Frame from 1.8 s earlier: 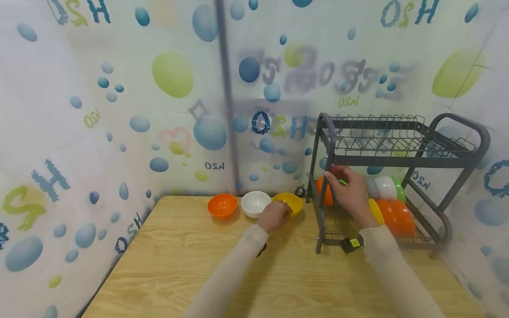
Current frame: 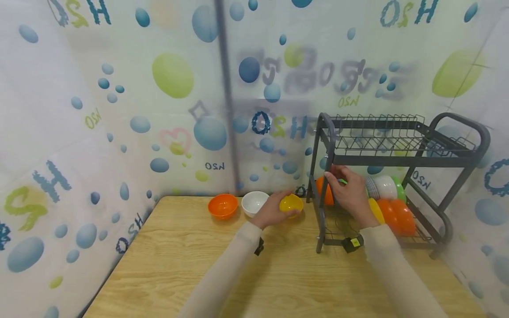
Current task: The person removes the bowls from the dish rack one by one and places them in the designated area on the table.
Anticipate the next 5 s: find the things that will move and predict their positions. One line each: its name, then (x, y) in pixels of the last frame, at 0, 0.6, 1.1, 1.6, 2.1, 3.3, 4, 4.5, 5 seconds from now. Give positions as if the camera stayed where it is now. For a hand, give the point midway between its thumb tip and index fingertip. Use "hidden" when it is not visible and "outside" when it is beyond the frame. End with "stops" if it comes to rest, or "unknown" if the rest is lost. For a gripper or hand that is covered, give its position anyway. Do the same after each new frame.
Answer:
yellow plastic bowl: (376, 212) (376, 212) (376, 212) (376, 212) (370, 216) (365, 212) (354, 206) (352, 203) (347, 207)
left hand: (293, 200) (316, 188) (327, 172) stops
right hand: (324, 171) (324, 170) (336, 181) (359, 193) (374, 206) (378, 211) (366, 207) (362, 208) (355, 211)

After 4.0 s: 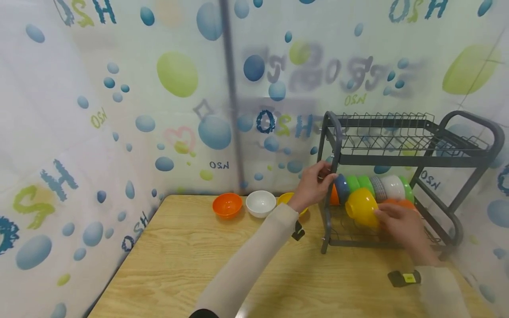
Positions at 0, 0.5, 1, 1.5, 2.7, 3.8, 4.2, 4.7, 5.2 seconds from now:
yellow plastic bowl: (363, 208) (360, 205) (353, 208) (348, 211) (323, 219) (303, 197) (298, 191) (295, 192) (297, 198)
left hand: (332, 173) (332, 173) (331, 173) (325, 189) (316, 234) (298, 210) (295, 203) (293, 201) (295, 207)
right hand: (372, 207) (369, 209) (362, 212) (356, 217) (332, 228) (336, 189) (329, 175) stops

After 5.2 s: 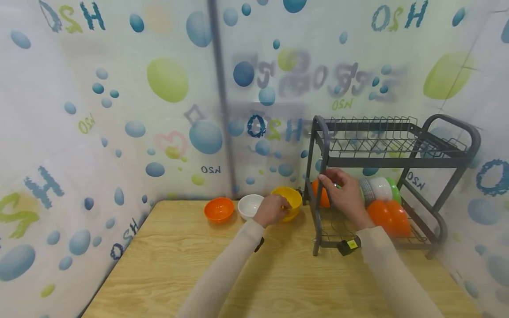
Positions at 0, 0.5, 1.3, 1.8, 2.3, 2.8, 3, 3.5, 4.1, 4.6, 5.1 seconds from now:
left hand: (286, 210) (286, 214) (287, 214) (293, 200) (304, 183) (319, 170) stops
right hand: (318, 174) (318, 174) (318, 175) (318, 174) (319, 174) (327, 186) (336, 188) (371, 194) (385, 211) (389, 216) (391, 215)

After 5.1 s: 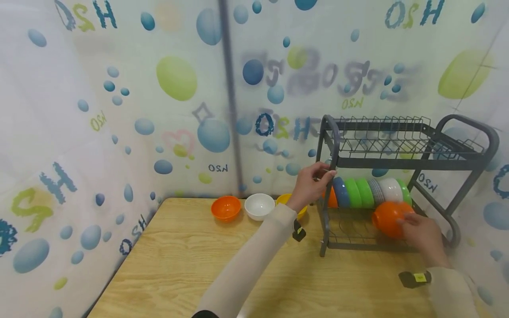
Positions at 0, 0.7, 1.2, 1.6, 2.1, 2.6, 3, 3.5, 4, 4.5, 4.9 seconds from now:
orange plastic bowl: (388, 219) (382, 215) (373, 208) (367, 206) (359, 205) (355, 206) (341, 210) (325, 215) (312, 213) (296, 205) (272, 195)
left hand: (330, 172) (331, 171) (331, 172) (331, 171) (330, 171) (326, 179) (329, 210) (315, 232) (306, 232) (287, 223) (270, 212)
right hand: (401, 217) (394, 212) (380, 210) (377, 211) (369, 213) (363, 216) (349, 223) (335, 229) (317, 228) (327, 204) (332, 184)

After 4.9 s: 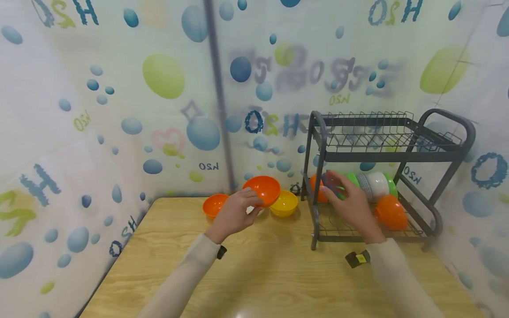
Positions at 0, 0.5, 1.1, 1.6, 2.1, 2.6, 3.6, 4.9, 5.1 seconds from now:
orange plastic bowl: (262, 191) (233, 186) (217, 190) (218, 198) (218, 202) stops
left hand: (260, 208) (234, 200) (217, 201) (217, 209) (218, 212) (220, 215) (232, 200) (277, 184) (290, 178)
right hand: (320, 179) (316, 171) (315, 170) (315, 172) (315, 172) (315, 172) (315, 172) (316, 173) (321, 176)

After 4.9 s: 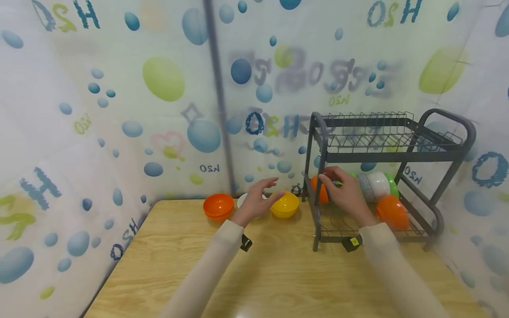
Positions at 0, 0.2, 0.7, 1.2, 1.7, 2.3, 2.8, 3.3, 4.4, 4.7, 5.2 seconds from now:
orange plastic bowl: (393, 213) (393, 213) (393, 213) (393, 213) (388, 211) (387, 211) (388, 212) (384, 210) (356, 205) (352, 205) (344, 203)
left hand: (278, 185) (292, 179) (315, 167) (320, 168) (320, 170) (320, 170) (320, 170) (321, 170) (320, 170) (320, 170) (316, 177)
right hand: (317, 174) (322, 177) (345, 185) (379, 191) (397, 204) (396, 208) (396, 207) (393, 204) (360, 211) (356, 214) (348, 215)

